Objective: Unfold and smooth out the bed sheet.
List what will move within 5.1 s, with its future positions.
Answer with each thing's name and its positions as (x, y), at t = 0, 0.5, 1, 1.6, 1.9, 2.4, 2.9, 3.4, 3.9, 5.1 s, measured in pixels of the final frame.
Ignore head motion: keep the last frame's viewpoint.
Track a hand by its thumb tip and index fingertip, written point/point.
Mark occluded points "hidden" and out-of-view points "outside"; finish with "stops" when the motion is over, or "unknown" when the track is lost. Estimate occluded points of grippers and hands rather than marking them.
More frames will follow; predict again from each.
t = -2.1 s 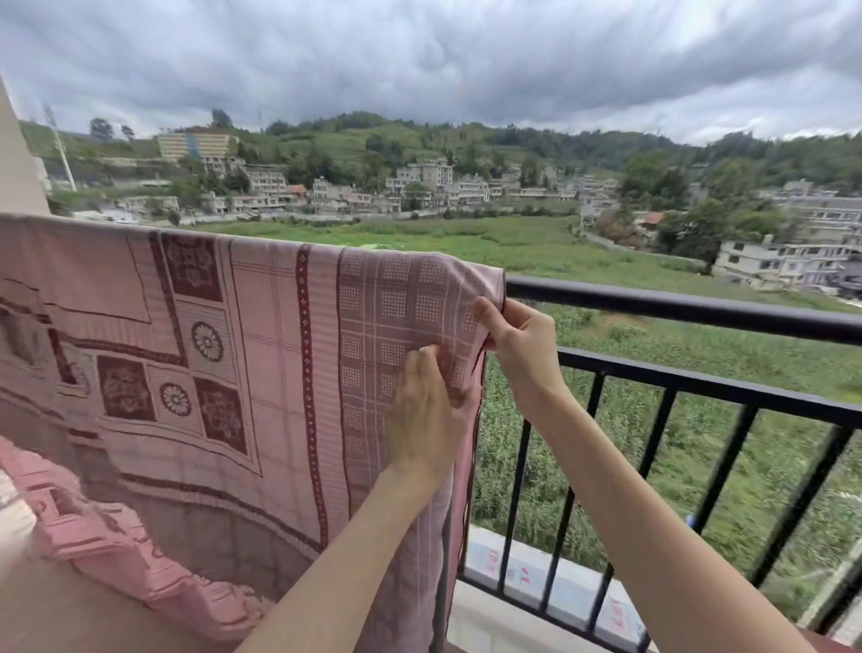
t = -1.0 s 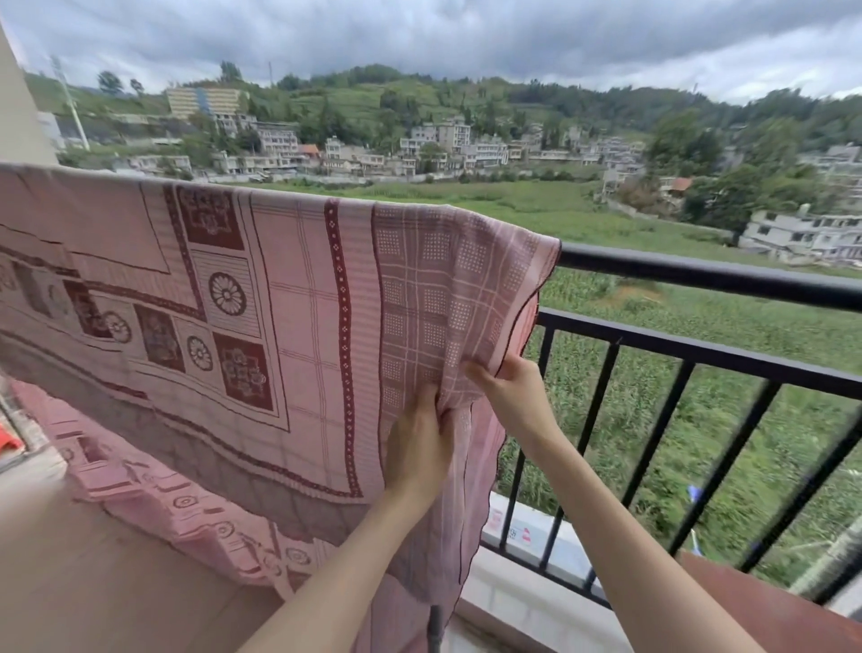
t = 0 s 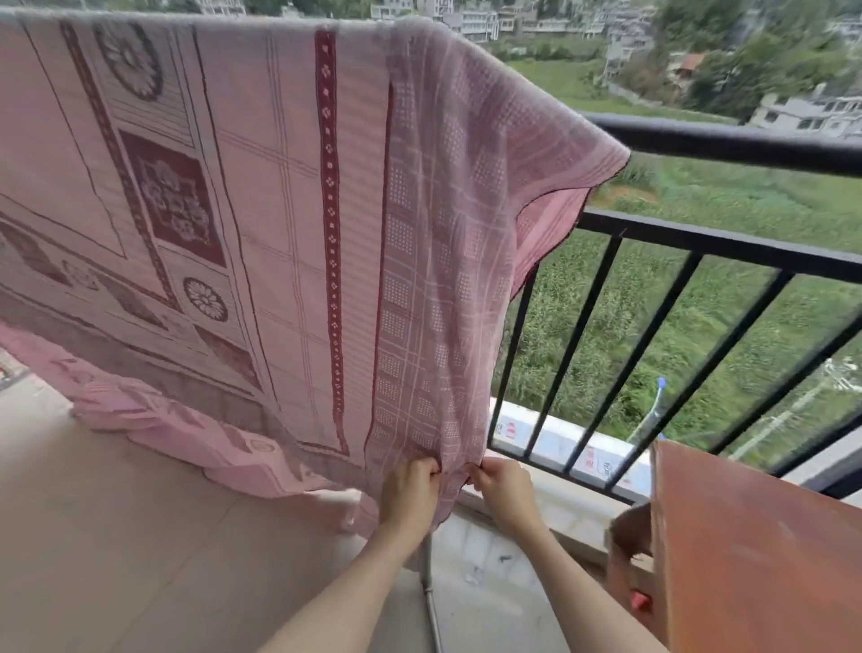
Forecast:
pink patterned bed sheet: (269, 256) (254, 257) (206, 213) (206, 213) (206, 213) (206, 213) (206, 213) (206, 213) outside outside
left hand: (434, 468)/(441, 471) (332, 515)/(329, 475) outside outside outside outside outside outside outside outside
right hand: (470, 468)/(466, 490) (370, 495)/(379, 477) outside/(13, 390) outside outside outside outside outside outside outside

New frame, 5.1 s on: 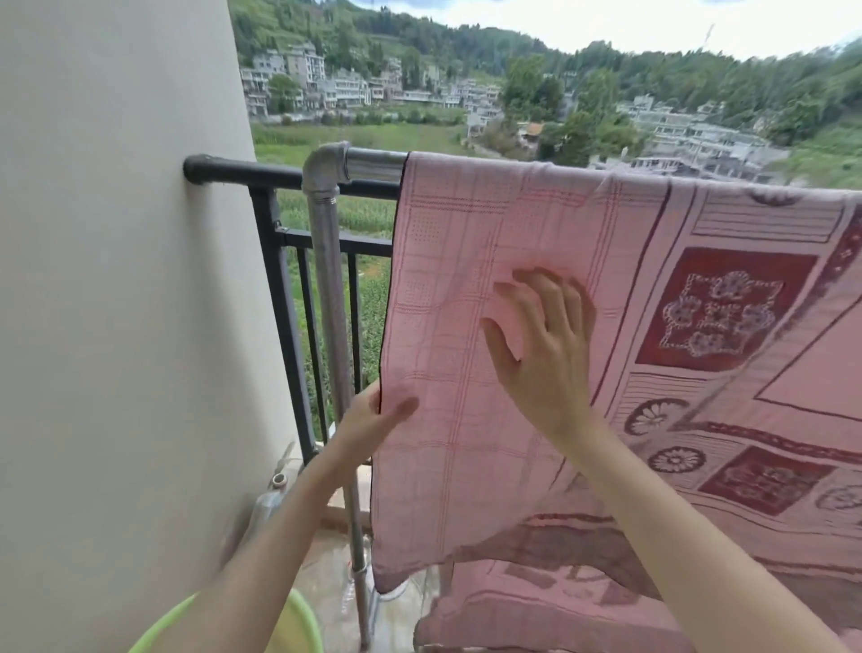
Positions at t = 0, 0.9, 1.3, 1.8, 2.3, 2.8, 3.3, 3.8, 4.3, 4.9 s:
pink patterned bed sheet: (626, 384) (602, 350) (570, 358) (551, 331) (528, 331) (463, 441) (456, 521) (454, 524) (454, 525) (451, 532)
left hand: (429, 402)/(422, 387) (338, 218)/(349, 223) (334, 113)/(340, 135) (280, 161)/(298, 186) (375, 447)/(371, 465) (375, 599)/(370, 630) (379, 591)/(385, 597) (374, 600)/(373, 612) (385, 619)/(383, 630) (339, 592)/(316, 590)
right hand: (489, 311)/(502, 285) (422, 307)/(425, 254) (406, 152)/(420, 142) (343, 198)/(333, 186) (433, 471)/(429, 432) (466, 590)/(467, 608) (460, 574)/(463, 576) (450, 598)/(449, 598) (456, 605)/(452, 605) (413, 619)/(414, 616)

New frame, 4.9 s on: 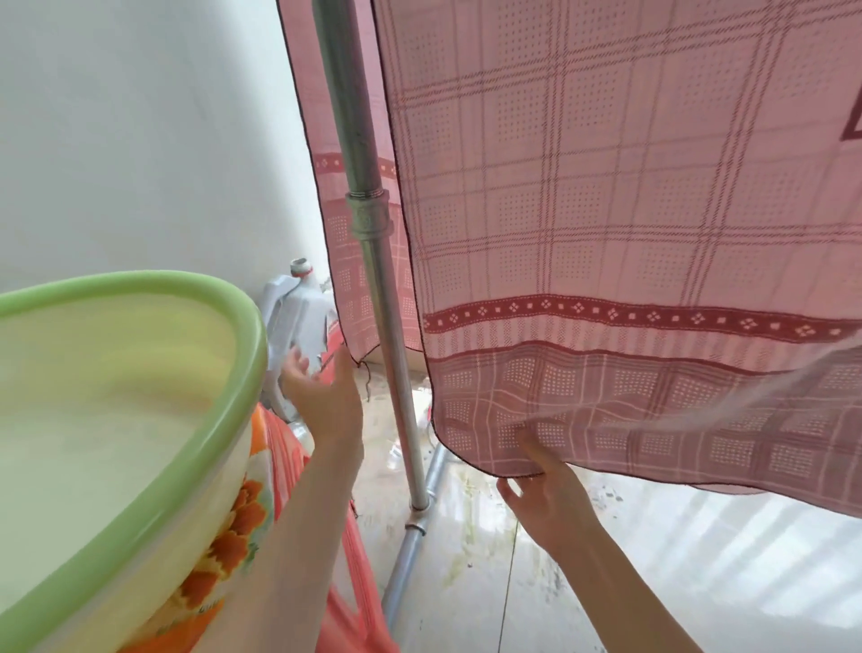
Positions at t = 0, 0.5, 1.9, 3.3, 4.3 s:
pink patterned bed sheet: (606, 236) (579, 252) (569, 264) (548, 241) (562, 237)
left hand: (343, 345)/(302, 345) (346, 388)/(343, 423) (352, 395)/(362, 408) (324, 359)/(330, 377) (316, 350)/(322, 384)
right hand: (507, 436)/(510, 431) (456, 450)/(458, 445) (533, 421)/(519, 426) (615, 405)/(611, 405) (714, 408)/(693, 396)

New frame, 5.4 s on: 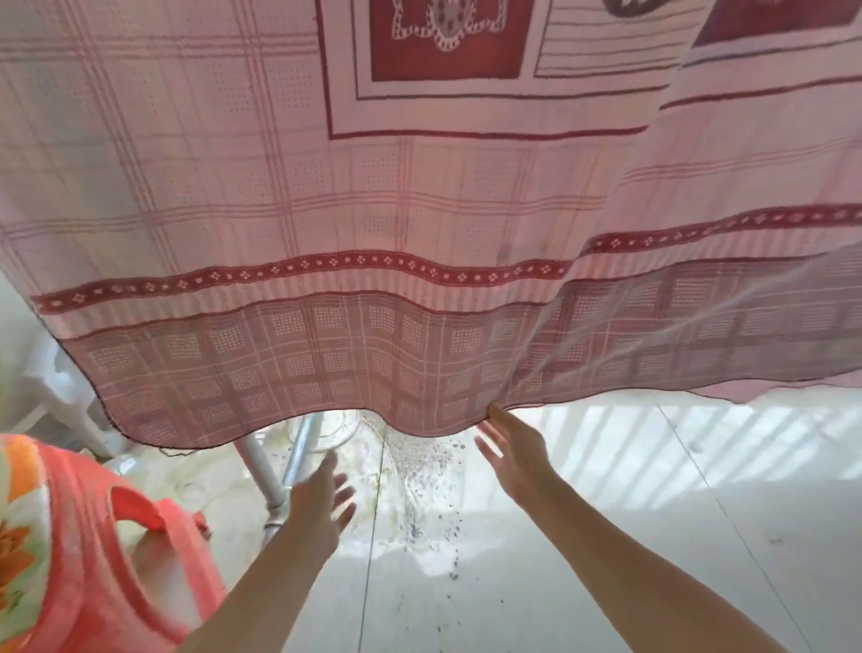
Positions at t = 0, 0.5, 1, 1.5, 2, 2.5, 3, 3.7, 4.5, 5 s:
pink patterned bed sheet: (431, 209) (591, 233) (623, 252) (618, 251) (703, 252) (753, 250) (751, 254) (748, 246) (764, 257) (791, 242)
left hand: (330, 450)/(339, 468) (461, 414)/(461, 408) (461, 397)/(457, 388) (466, 410)/(459, 386) (702, 404)/(701, 401) (627, 395)/(615, 378) (625, 392)/(623, 378) (618, 380)/(622, 371) (632, 368)/(635, 360) (808, 399)/(802, 396)
right hand: (482, 406)/(477, 403) (625, 378)/(609, 363) (721, 379)/(720, 376) (710, 404)/(711, 401) (713, 415)/(710, 408) (838, 368)/(806, 362) outside (830, 375)/(822, 361) outside (853, 407)/(857, 396)

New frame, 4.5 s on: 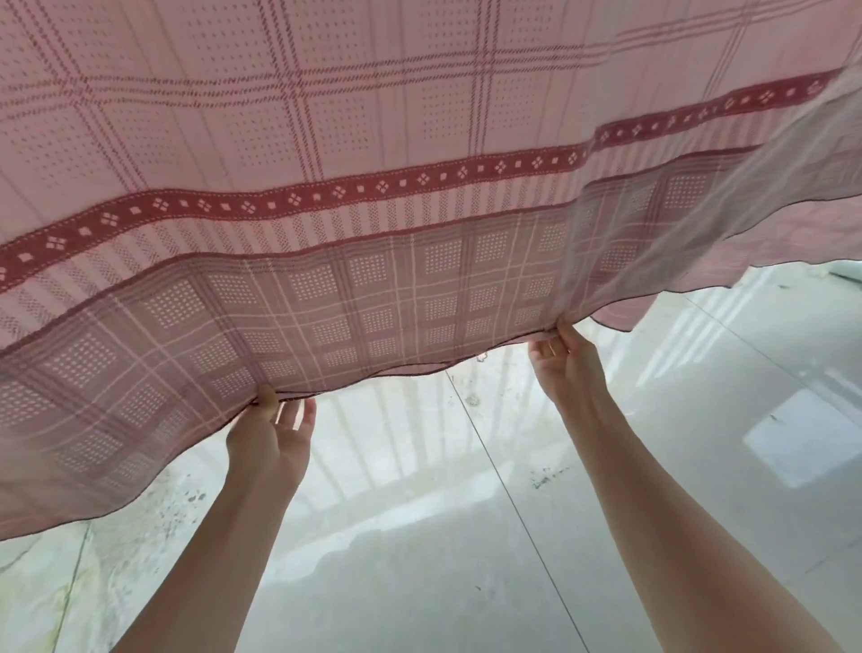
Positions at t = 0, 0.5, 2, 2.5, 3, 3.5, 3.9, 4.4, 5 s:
pink patterned bed sheet: (397, 195) (428, 169) (608, 123) (589, 130) (578, 129) (573, 129) (597, 134) (573, 169) (655, 158)
left hand: (280, 379)/(277, 369) (469, 363)/(469, 359) (450, 351)/(451, 341) (453, 338)/(453, 329) (449, 354)/(453, 351) (466, 363)/(468, 359) (516, 348)/(504, 330) (455, 366)/(449, 354) (636, 312)/(623, 329)
right hand: (548, 318)/(552, 314) (523, 354)/(525, 341) (738, 231)/(749, 225) (713, 265)/(715, 262) (693, 247)/(631, 254) (690, 278)/(689, 272) (741, 275)/(736, 268) (686, 293)/(690, 282) (688, 303)/(691, 298)

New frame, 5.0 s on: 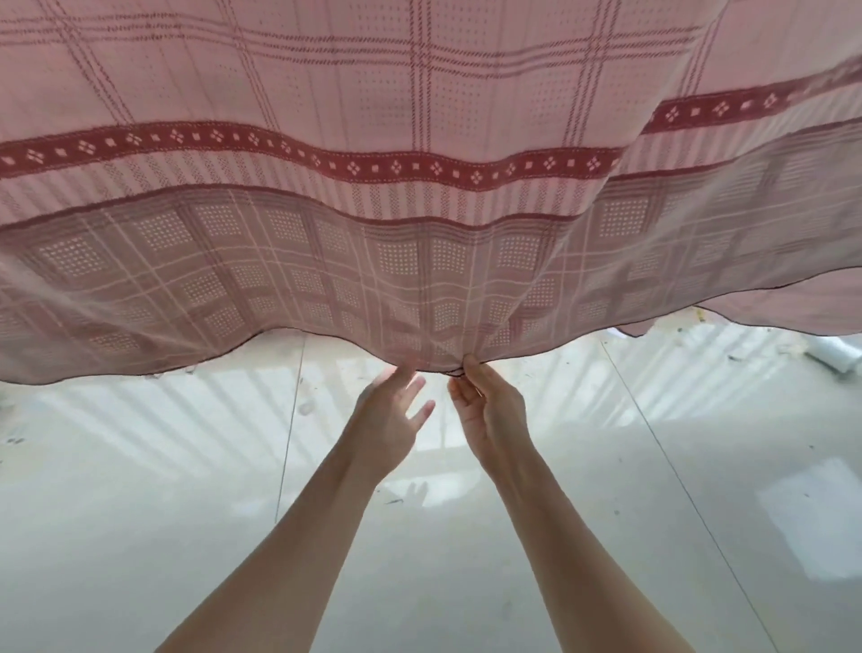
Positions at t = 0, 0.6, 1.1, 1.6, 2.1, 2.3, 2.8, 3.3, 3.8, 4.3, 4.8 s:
pink patterned bed sheet: (431, 182) (512, 145) (507, 116) (558, 123) (590, 141) (583, 127) (564, 120) (639, 120) (798, 138) (752, 142) (752, 145)
left hand: (402, 359)/(416, 373) (409, 336)/(407, 330) (418, 309)/(418, 301) (417, 306)/(424, 296) (424, 311)/(424, 302) (425, 316)/(423, 305) (424, 314)/(420, 302) (670, 312)/(642, 327) (664, 320)/(661, 305) (608, 307)/(592, 292) (618, 298)/(612, 286)
right hand: (460, 362)/(456, 356) (595, 302)/(571, 299) (668, 293)/(661, 293) (685, 277)/(676, 272) (683, 315)/(689, 314) (685, 318)/(684, 308) (703, 325)/(706, 307) (679, 327)/(686, 314) (822, 291)/(750, 289) (840, 277)/(837, 279) (822, 279)/(796, 269)

